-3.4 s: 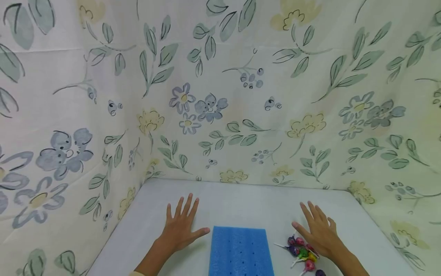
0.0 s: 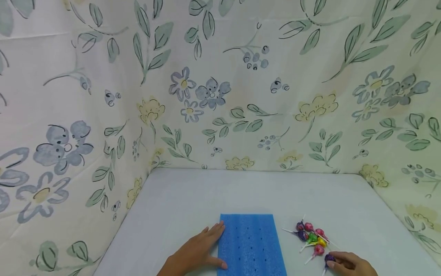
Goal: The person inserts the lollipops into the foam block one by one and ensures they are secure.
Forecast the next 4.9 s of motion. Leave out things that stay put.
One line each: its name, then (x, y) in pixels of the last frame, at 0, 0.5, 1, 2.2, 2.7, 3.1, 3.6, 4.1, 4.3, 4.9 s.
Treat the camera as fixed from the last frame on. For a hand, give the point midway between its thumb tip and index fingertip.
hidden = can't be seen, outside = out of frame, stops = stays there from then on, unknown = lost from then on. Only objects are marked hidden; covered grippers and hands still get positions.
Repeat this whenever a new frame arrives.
purple lollipop: hidden (333, 257) (331, 251) (302, 235) (290, 232) (279, 228) (269, 226) (260, 224) (255, 222) (248, 217)

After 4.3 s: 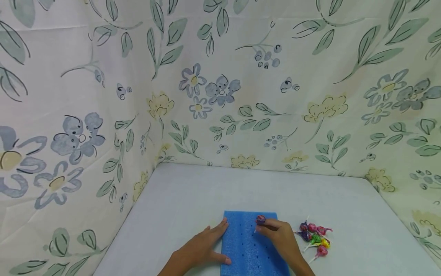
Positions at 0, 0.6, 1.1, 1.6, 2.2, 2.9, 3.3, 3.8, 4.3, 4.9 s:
purple lollipop: (260, 220) (253, 215) (247, 212) (245, 213) stops
right hand: (256, 227) (247, 222) (243, 220) (241, 220) (240, 222) (239, 224) (244, 222) (256, 223) (276, 226) (301, 232)

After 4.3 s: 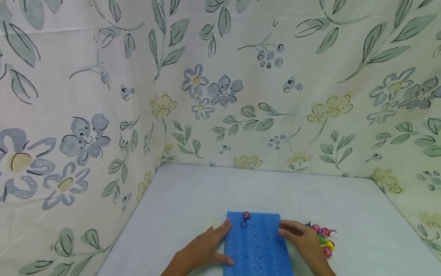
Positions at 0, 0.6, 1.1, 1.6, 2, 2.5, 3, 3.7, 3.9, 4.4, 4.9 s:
pink lollipop: (327, 252) (327, 252) (327, 252) (326, 253) (326, 253) (325, 253) (325, 253) (324, 239) (320, 238) (305, 229) (288, 225)
right hand: (280, 227) (304, 233) (321, 238) (325, 244) (324, 248) (322, 254) (322, 253) (317, 236) (316, 235) (303, 235) (285, 229)

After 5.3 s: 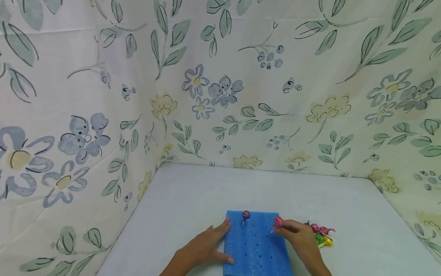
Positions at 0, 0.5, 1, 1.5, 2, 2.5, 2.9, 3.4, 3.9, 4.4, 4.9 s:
pink lollipop: (278, 222) (262, 223) (254, 223) (248, 224) stops
right hand: (274, 226) (259, 229) (250, 230) (246, 231) (244, 234) (244, 234) (248, 231) (267, 230) (289, 232) (308, 231) (321, 233)

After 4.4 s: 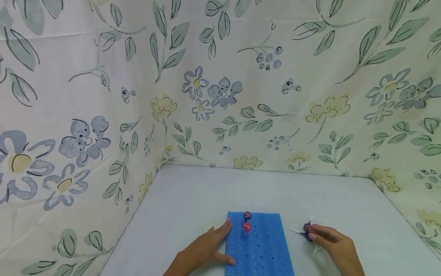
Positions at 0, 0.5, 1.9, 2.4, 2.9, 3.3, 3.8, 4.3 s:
right hand: (309, 231) (322, 233) (333, 239) (331, 240) (329, 244) (327, 245) (329, 236) (323, 236)

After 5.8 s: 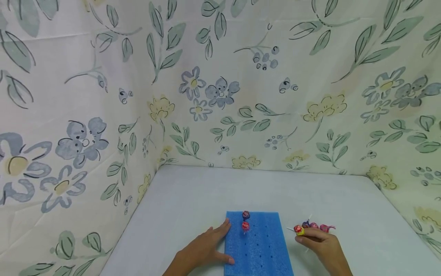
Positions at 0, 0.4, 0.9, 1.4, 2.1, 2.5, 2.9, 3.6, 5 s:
yellow lollipop: (299, 231) (289, 229) (279, 230) (268, 231) (255, 233) (251, 234) stops
right hand: (297, 237) (287, 236) (276, 236) (264, 238) (252, 240) (248, 241) (246, 241) (245, 245) (259, 239)

